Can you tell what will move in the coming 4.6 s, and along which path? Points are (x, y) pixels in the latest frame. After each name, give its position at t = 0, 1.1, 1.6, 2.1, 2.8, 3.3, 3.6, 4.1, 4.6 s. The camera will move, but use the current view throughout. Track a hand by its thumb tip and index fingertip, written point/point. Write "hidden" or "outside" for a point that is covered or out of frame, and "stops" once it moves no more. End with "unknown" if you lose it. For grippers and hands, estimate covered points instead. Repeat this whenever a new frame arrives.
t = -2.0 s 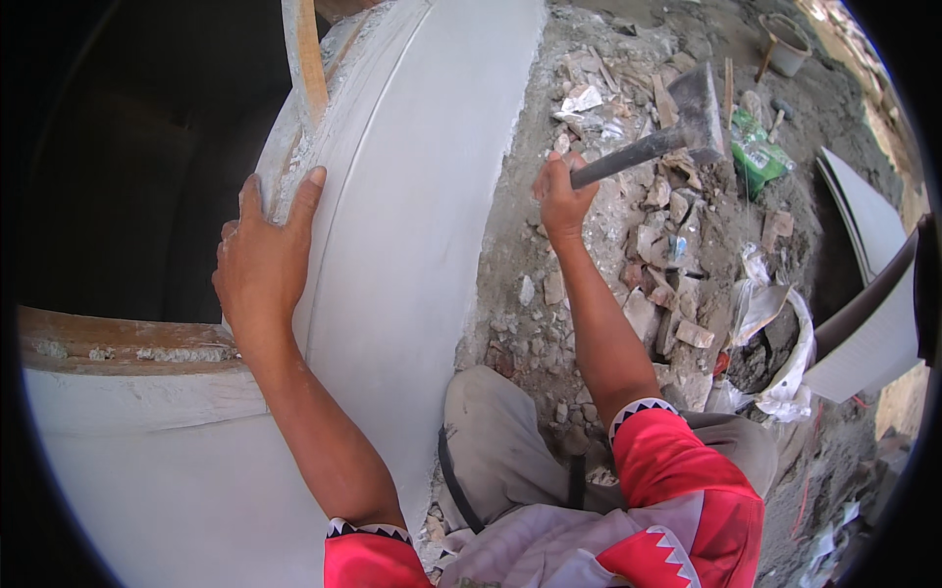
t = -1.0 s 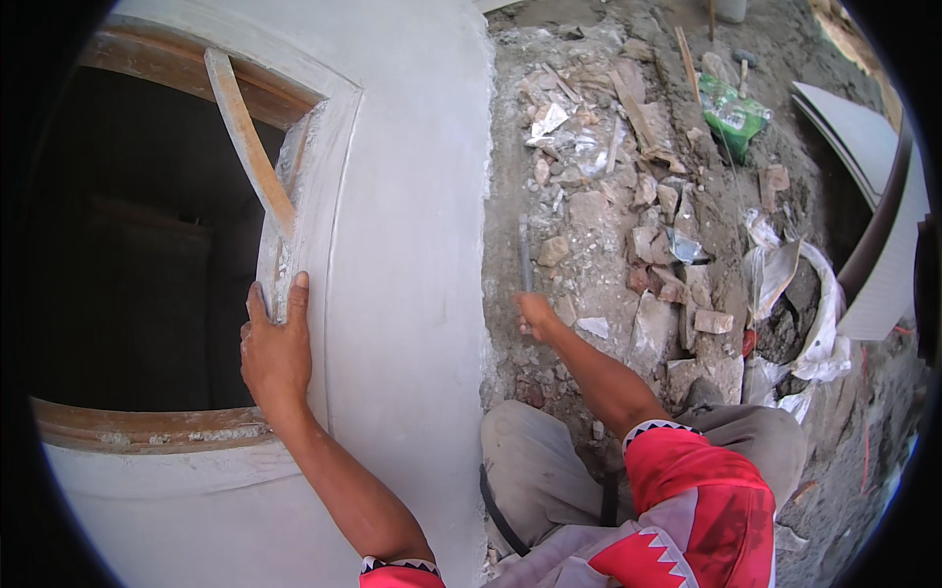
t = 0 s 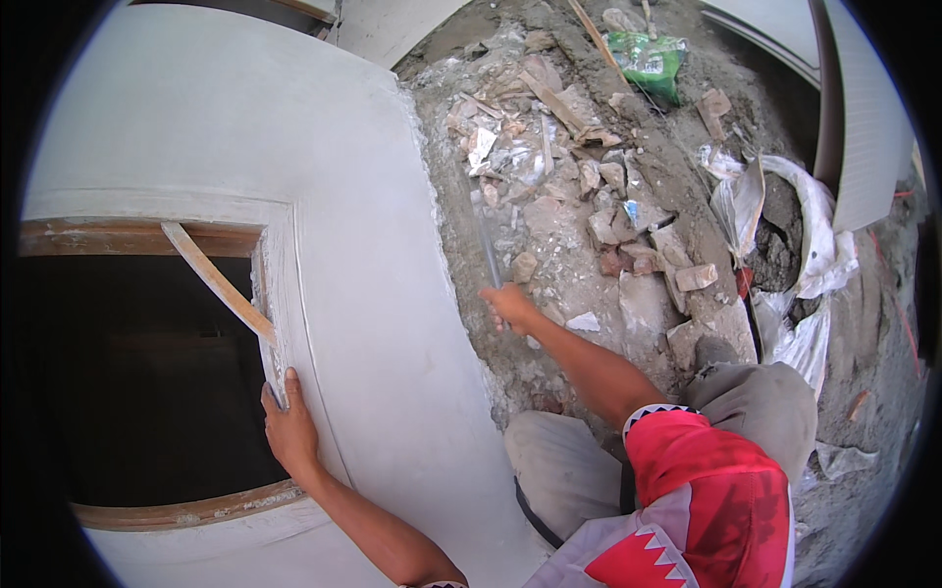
gray metal hatchet hammer: (487, 245) (471, 128) (465, 214) (455, 205) (538, 288) (641, 345) (659, 375) (673, 381) (693, 374)
left hand: (289, 371)/(264, 386) (294, 370)/(261, 377) (295, 371)/(263, 381) (295, 371)/(263, 382) (297, 380)/(268, 388) (314, 373)/(276, 381) (321, 367)/(280, 378) (317, 364)/(276, 377) (313, 361)/(273, 378)
right hand: (481, 294)/(491, 304) (465, 192)/(472, 199) (454, 250)/(461, 255) (453, 230)/(461, 234) (528, 321)/(535, 328) (635, 385)/(650, 394) (662, 427)/(682, 432) (688, 409)/(696, 406) (714, 399)/(721, 402)

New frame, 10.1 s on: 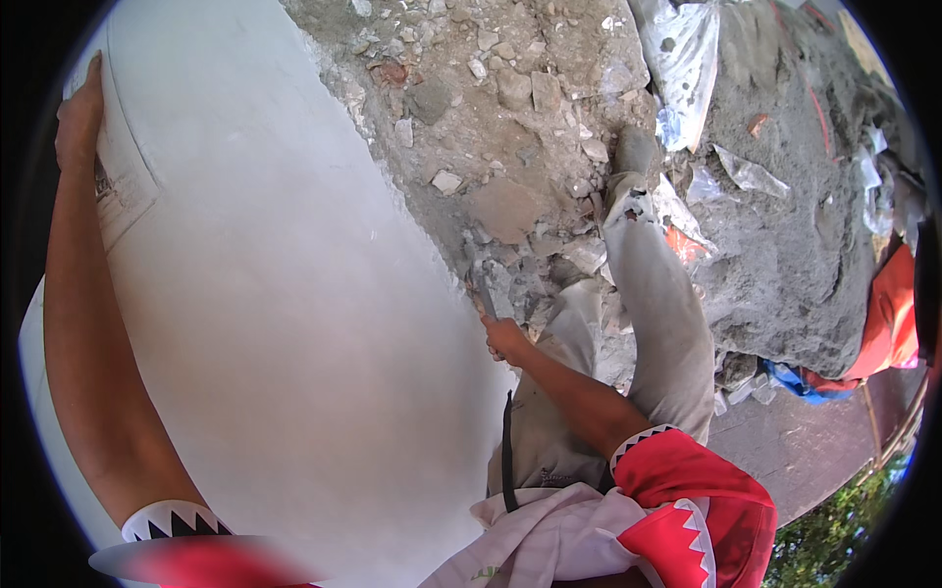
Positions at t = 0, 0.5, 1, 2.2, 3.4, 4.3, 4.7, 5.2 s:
gray metal hatchet hammer: (483, 288) (494, 327) (448, 109) outside (368, 14) (409, 165) (422, 55) (492, 286)
right hand: (477, 308)/(482, 328) (483, 345)/(495, 364) (420, 204)/(429, 220) (345, 76)/(363, 92) (360, 116)/(378, 135) (411, 230)/(418, 239) (404, 160)/(422, 172) (479, 321)/(483, 325)

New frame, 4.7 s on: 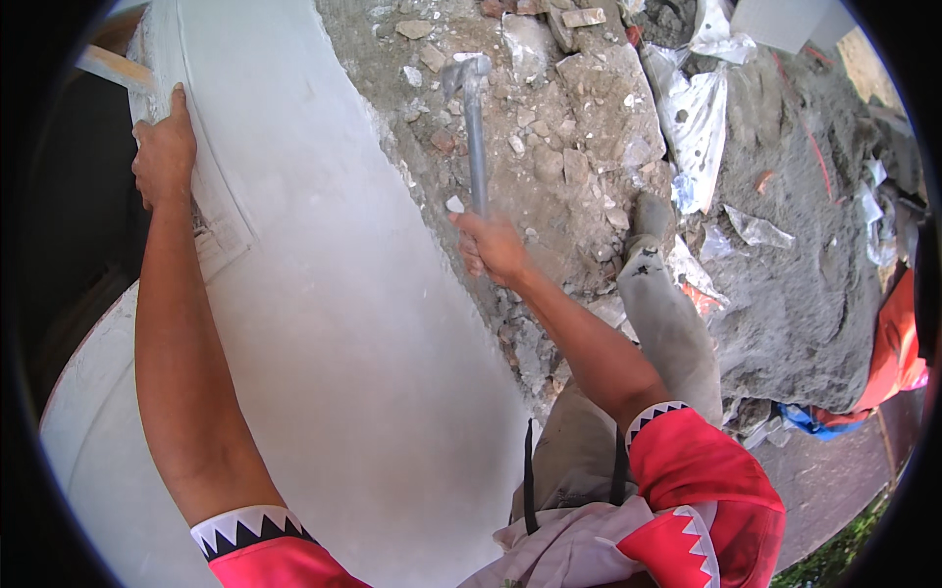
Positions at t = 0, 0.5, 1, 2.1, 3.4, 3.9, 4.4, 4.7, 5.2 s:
gray metal hatchet hammer: (475, 140) (523, 341) (537, 204) (547, 186) (402, 138) (608, 50) outside (416, 162) (535, 92)
left hand: (180, 87)/(140, 128) (181, 92)/(142, 133) (183, 101)/(142, 139) (179, 107)/(136, 153) (170, 105)/(132, 155) (162, 103)/(125, 156) stops
right hand: (459, 232)/(473, 243) (510, 372)/(513, 376) (534, 240)/(545, 249) (563, 214)/(572, 233) (406, 143)/(414, 150) (494, 39)/(487, 58) (477, 27)/(475, 51) (412, 203)/(424, 209) (445, 99)/(446, 119)

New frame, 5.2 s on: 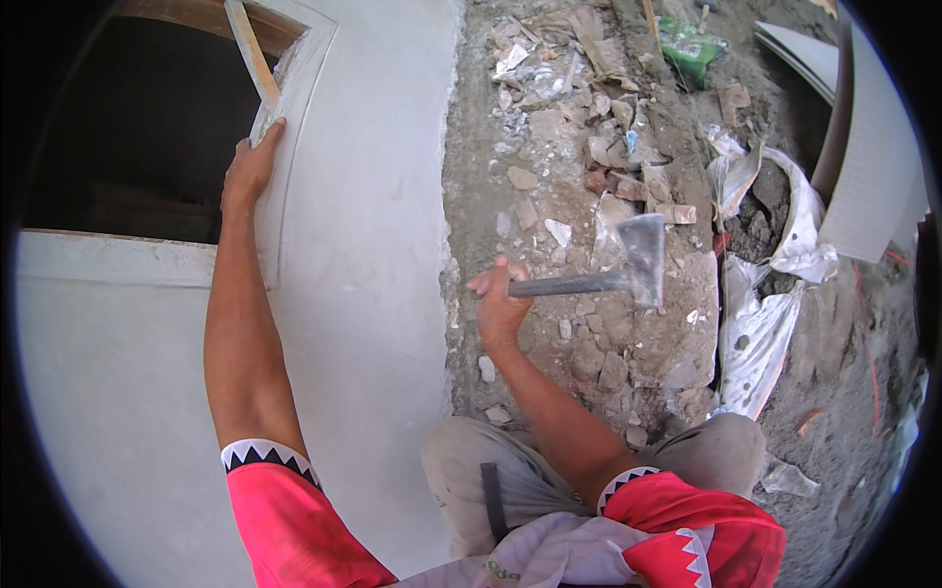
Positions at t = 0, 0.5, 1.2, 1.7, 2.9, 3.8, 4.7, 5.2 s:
gray metal hatchet hammer: (589, 282) (693, 194) (693, 235) (517, 204) (465, 319) (505, 266) (599, 178) (507, 249)
right hand: (501, 259)/(496, 279) (581, 199)/(566, 223) (562, 209)/(548, 232) (480, 265)/(485, 286) (449, 369)/(455, 377) (483, 265)/(490, 282) (516, 207)/(516, 232) (475, 277)/(478, 291)

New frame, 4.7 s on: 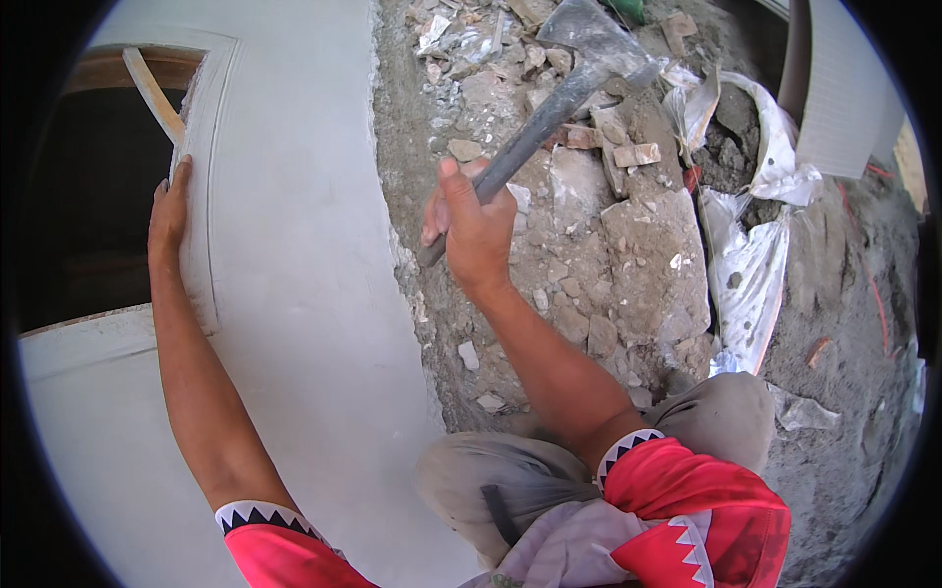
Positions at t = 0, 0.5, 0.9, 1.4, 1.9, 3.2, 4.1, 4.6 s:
gray metal hatchet hammer: (537, 129) (457, 228) (426, 296) (586, 133) (442, 261) (453, 299) (456, 167) (451, 336)
right hand: (447, 182)/(455, 210) (429, 266)/(436, 280) (413, 338)/(424, 351) (463, 164)/(465, 194) (414, 286)/(422, 295) (428, 331)/(434, 341) (425, 254)/(447, 274) (429, 358)/(436, 365)

